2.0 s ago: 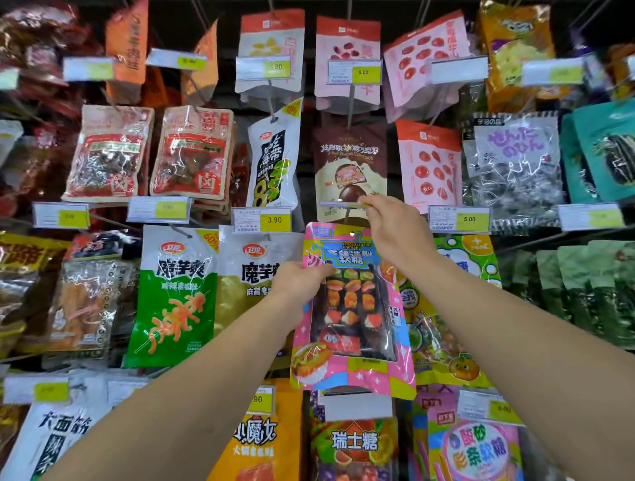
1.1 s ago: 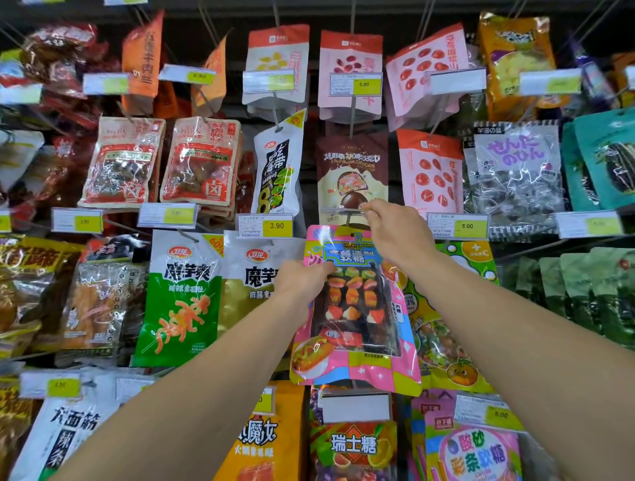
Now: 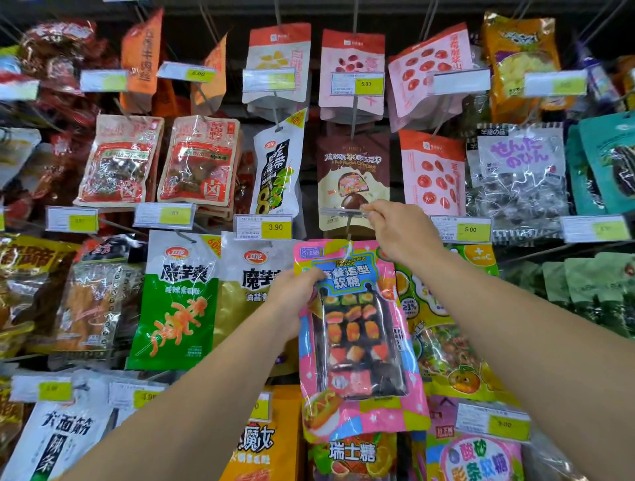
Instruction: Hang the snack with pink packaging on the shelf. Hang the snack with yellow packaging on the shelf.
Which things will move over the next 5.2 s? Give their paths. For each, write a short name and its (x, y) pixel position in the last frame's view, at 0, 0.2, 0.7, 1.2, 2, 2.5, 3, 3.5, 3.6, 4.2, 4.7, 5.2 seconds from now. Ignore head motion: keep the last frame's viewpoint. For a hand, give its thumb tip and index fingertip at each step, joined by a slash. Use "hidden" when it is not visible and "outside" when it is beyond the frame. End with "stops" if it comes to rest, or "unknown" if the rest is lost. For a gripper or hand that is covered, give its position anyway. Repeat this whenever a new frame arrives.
pink gummy candy pack: (357, 337) (353, 329) (354, 317) (353, 318) (343, 311) (345, 311) (321, 333) stops
price tag holder with yellow label: (344, 211) (344, 213) (345, 211) (348, 221) stops
left hand: (324, 276)/(320, 282) (329, 256)/(330, 267) (329, 244)/(328, 260) (329, 245)/(325, 265) (326, 305)/(310, 301) (312, 341)/(302, 321) (257, 412)/(258, 373) outside unknown
right hand: (372, 210)/(365, 212) (371, 209)/(362, 210) (371, 209)/(362, 209) (371, 229)/(364, 208) (351, 323)/(368, 286) (361, 355)/(377, 312) (297, 449)/(330, 393) outside unknown

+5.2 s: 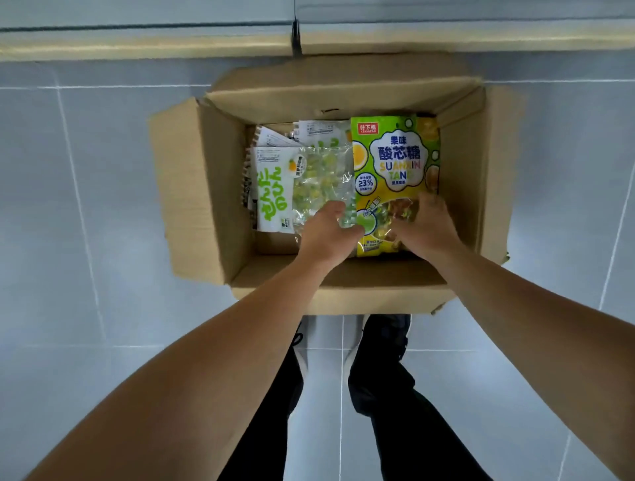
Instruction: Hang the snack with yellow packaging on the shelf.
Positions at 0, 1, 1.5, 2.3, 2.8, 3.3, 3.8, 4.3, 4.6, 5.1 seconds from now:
yellow-green sour candy bag: (395, 183) (268, 224) hidden hidden hidden hidden hidden hidden hidden hidden
left hand: (359, 228)/(345, 205) (215, 264)/(231, 253) unknown
right hand: (392, 223)/(407, 202) (329, 262)/(336, 241) unknown

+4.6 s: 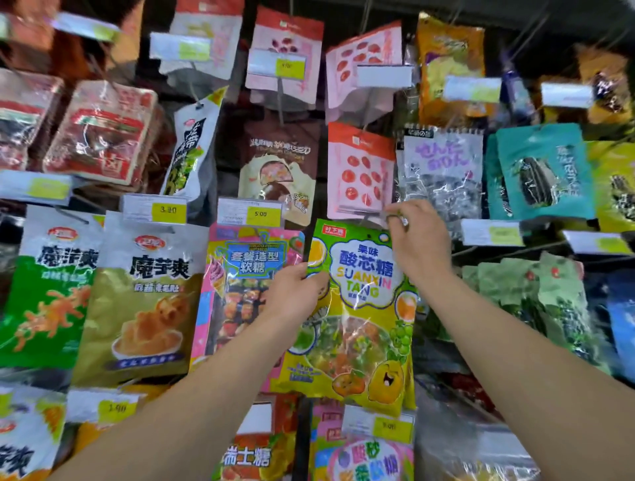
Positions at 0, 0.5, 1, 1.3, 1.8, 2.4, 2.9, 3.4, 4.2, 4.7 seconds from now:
yellow-green sour candy bag: (352, 315) (357, 321) (357, 322) (358, 321) (359, 319) (344, 319) (327, 308) stops
price tag holder with yellow label: (363, 211) (364, 213) (366, 226) stops
left hand: (327, 272)/(327, 282) (324, 278)/(312, 284) (332, 324)/(312, 297) (334, 346)/(324, 303) (338, 362)/(327, 309) (320, 367)/(312, 321) outside unknown
right hand: (394, 216)/(385, 211) (392, 222)/(385, 211) (375, 344)/(395, 309) (376, 339)/(397, 308) (378, 339)/(408, 312) (369, 365)/(399, 328) outside unknown

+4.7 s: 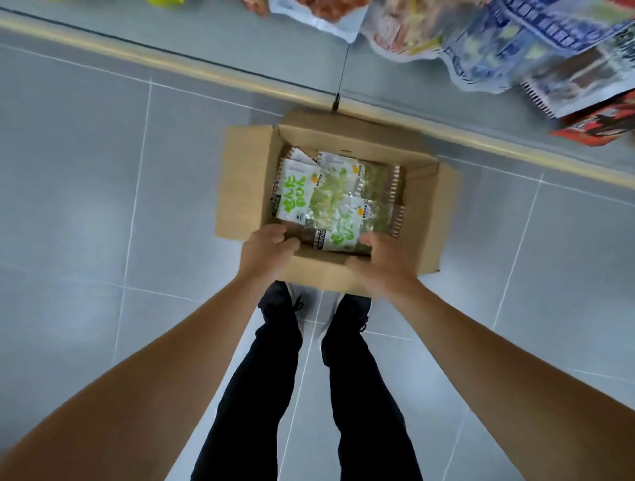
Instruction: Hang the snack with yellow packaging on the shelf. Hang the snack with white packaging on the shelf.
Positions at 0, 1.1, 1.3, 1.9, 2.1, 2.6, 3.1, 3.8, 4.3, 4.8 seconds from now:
white and clear pineapple candy bag: (316, 194) (327, 191) (336, 177) (515, 181) hidden hidden hidden hidden hidden hidden
left hand: (295, 241)/(287, 225) (313, 217)/(313, 219) (311, 213)/(311, 215) unknown
right hand: (351, 259)/(358, 235) (364, 213)/(365, 209) (386, 210)/(387, 213) unknown

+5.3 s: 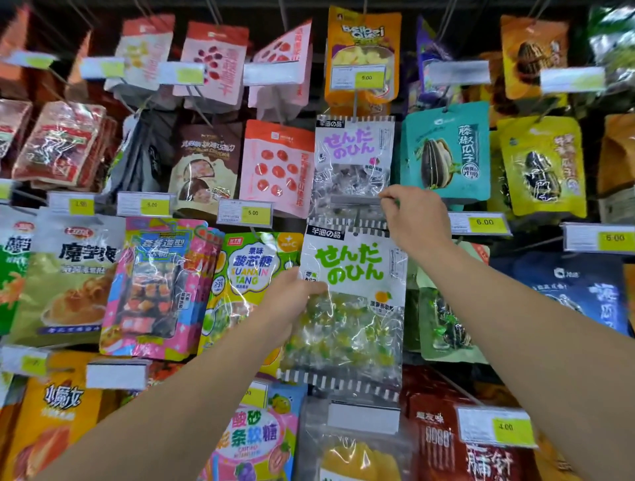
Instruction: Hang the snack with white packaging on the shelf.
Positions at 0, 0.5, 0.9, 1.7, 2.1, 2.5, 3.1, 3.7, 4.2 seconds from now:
white and clear pineapple candy bag: (347, 307) (360, 300) (352, 311) (348, 312) (353, 304) (349, 304) (348, 317) (357, 298) (351, 299)
left hand: (326, 285)/(320, 278) (339, 282)/(331, 283) (335, 275)/(330, 280) (328, 275)/(328, 276) (337, 270)/(332, 277) (331, 267)/(323, 274) (331, 279)/(327, 286) (338, 261)/(326, 272) (333, 266)/(326, 276)
right hand: (386, 194)/(379, 195) (386, 199)/(377, 197) (384, 200)/(376, 199) (381, 204)/(377, 203) (382, 199)/(377, 201) (374, 198)/(382, 198) (383, 195)/(381, 202) stops

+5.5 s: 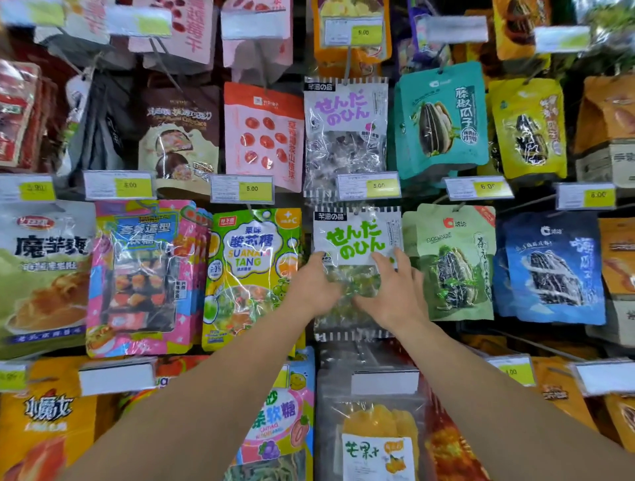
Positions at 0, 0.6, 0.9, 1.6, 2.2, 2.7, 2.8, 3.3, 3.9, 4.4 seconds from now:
white and clear pineapple candy bag: (356, 270) (332, 283) (332, 283) hidden hidden hidden hidden hidden hidden hidden
left hand: (345, 280)/(323, 248) (320, 336)/(314, 303) outside unknown
right hand: (354, 293)/(373, 251) (346, 371)/(370, 315) outside unknown

